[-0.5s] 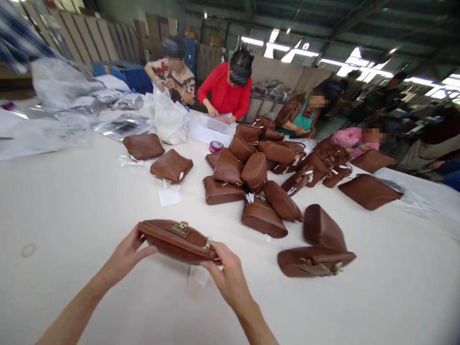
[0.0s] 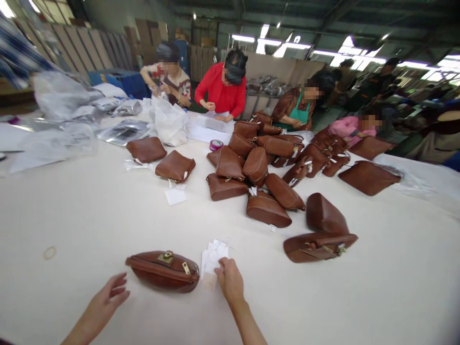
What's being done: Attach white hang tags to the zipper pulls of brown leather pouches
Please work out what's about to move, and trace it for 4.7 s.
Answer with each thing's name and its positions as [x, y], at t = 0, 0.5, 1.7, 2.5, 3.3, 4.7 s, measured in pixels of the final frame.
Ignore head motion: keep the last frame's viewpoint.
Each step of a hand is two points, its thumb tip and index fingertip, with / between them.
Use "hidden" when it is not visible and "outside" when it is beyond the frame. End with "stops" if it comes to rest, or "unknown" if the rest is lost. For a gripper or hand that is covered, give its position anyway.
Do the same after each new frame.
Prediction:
white hang tag with string: [214, 262] [218, 275] outside [228, 338] hidden hidden
left hand: [131, 288]/[127, 275] outside/[186, 344] [237, 334]/[234, 335] [219, 333]/[218, 339] [195, 282]/[204, 276] [196, 280]/[204, 275]
right hand: [221, 270]/[219, 265] [218, 276]/[218, 266] [240, 340]/[239, 338] [247, 288]/[239, 298] [208, 280]/[202, 285] [204, 284]/[201, 287]

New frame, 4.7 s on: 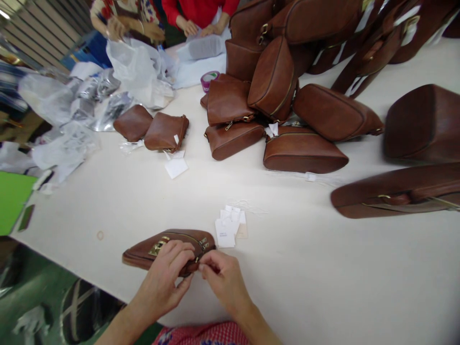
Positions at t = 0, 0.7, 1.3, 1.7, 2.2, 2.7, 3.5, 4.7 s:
brown leather pouch with gold clasp: [168, 250] [167, 251] [166, 251] [161, 251] [159, 254] [158, 256] [159, 260] [160, 273]
white hang tag with string: hidden hidden hidden [208, 249] [208, 248] [206, 246] [217, 249] [226, 344]
left hand: [188, 268]/[196, 263] [190, 275]/[196, 258] [189, 265]/[195, 275] [190, 270]/[191, 281] [186, 246]/[190, 259] [186, 250]/[191, 262] [195, 267]/[191, 279] [204, 312]/[203, 320]
right hand: [203, 267]/[198, 272] [198, 261]/[204, 260] [193, 266]/[201, 262] [187, 275]/[195, 275] [186, 262]/[193, 271] [191, 270]/[192, 275] [210, 283]/[205, 281] [218, 328]/[214, 311]

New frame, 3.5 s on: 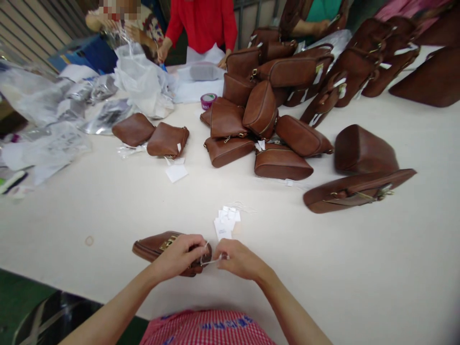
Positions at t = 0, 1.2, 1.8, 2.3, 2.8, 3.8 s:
brown leather pouch with gold clasp: [170, 250] [166, 271] [166, 267] stops
white hang tag with string: [224, 236] [236, 304] [226, 273] [224, 272] [222, 273] [221, 275]
left hand: [208, 249]/[204, 259] [217, 283]/[216, 290] [218, 270]/[215, 283] [217, 272]/[215, 287] stops
right hand: [217, 265]/[214, 263] [230, 292]/[224, 283] [230, 267]/[232, 270] [224, 273]/[226, 271] [224, 274]/[225, 274] [221, 276]/[222, 279]

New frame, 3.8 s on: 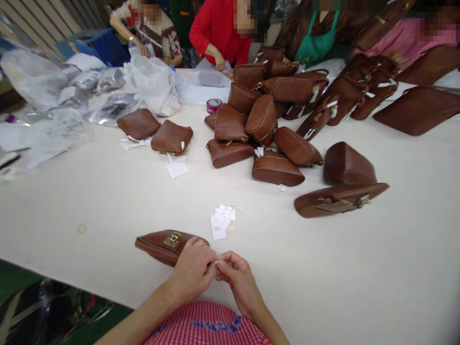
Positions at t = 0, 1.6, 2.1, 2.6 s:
brown leather pouch with gold clasp: [172, 248] [180, 204] [164, 117] [181, 116]
left hand: [212, 263]/[210, 272] [169, 208]/[170, 211] [159, 102]/[158, 105] [182, 149]/[184, 154]

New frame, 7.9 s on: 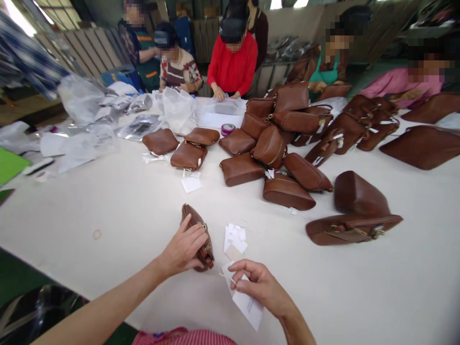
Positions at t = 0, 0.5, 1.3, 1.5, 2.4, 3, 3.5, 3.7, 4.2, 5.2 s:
brown leather pouch with gold clasp: [197, 237] [194, 243] [197, 239] [199, 240] [203, 240] [207, 239] [206, 238] [208, 238] [210, 236] [204, 237]
white hang tag with string: [245, 301] [249, 292] [243, 306] [239, 268] [245, 268] [252, 270] [250, 269] stops
left hand: [206, 268]/[210, 242] [212, 273]/[222, 250] [213, 256]/[212, 263] [212, 260]/[210, 266] [217, 262]/[227, 256] [220, 259]/[225, 259] [219, 259]/[225, 258] [220, 263]/[227, 255] [223, 250]/[231, 250] [223, 245]/[224, 257]
right hand: [235, 284]/[229, 272] [232, 273]/[228, 264] [233, 293]/[231, 295] [226, 293]/[223, 293] [233, 268]/[233, 276] [230, 263]/[228, 267] [226, 262]/[225, 264] [226, 260]/[224, 264] [226, 260]/[223, 262] [225, 252]/[220, 257]

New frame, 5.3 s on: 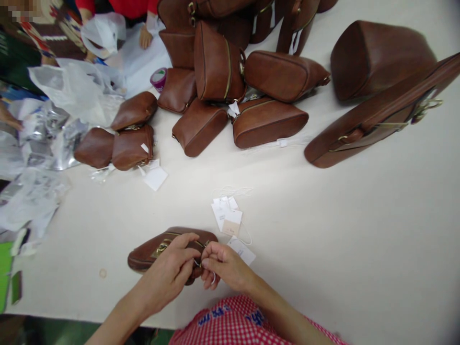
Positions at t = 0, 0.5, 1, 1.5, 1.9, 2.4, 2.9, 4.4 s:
brown leather pouch with gold clasp: [172, 252] [169, 251] [169, 254] [167, 254] [160, 264] [151, 282] stops
white hang tag with string: [241, 252] [240, 251] [239, 254] [239, 255] [219, 275] [194, 337] hidden [217, 309]
left hand: [192, 257]/[201, 269] [196, 256]/[202, 267] [185, 275]/[199, 274] [191, 264]/[193, 278] [177, 273]/[189, 275] [172, 304]/[181, 315] [172, 316]/[180, 322] [185, 310]/[196, 307]
right hand: [199, 262]/[202, 262] [196, 267]/[200, 267] [200, 273]/[197, 268] [201, 279]/[197, 268] [207, 280]/[204, 284] [202, 308]/[215, 293] [210, 287]/[216, 277] [213, 294]/[211, 306]

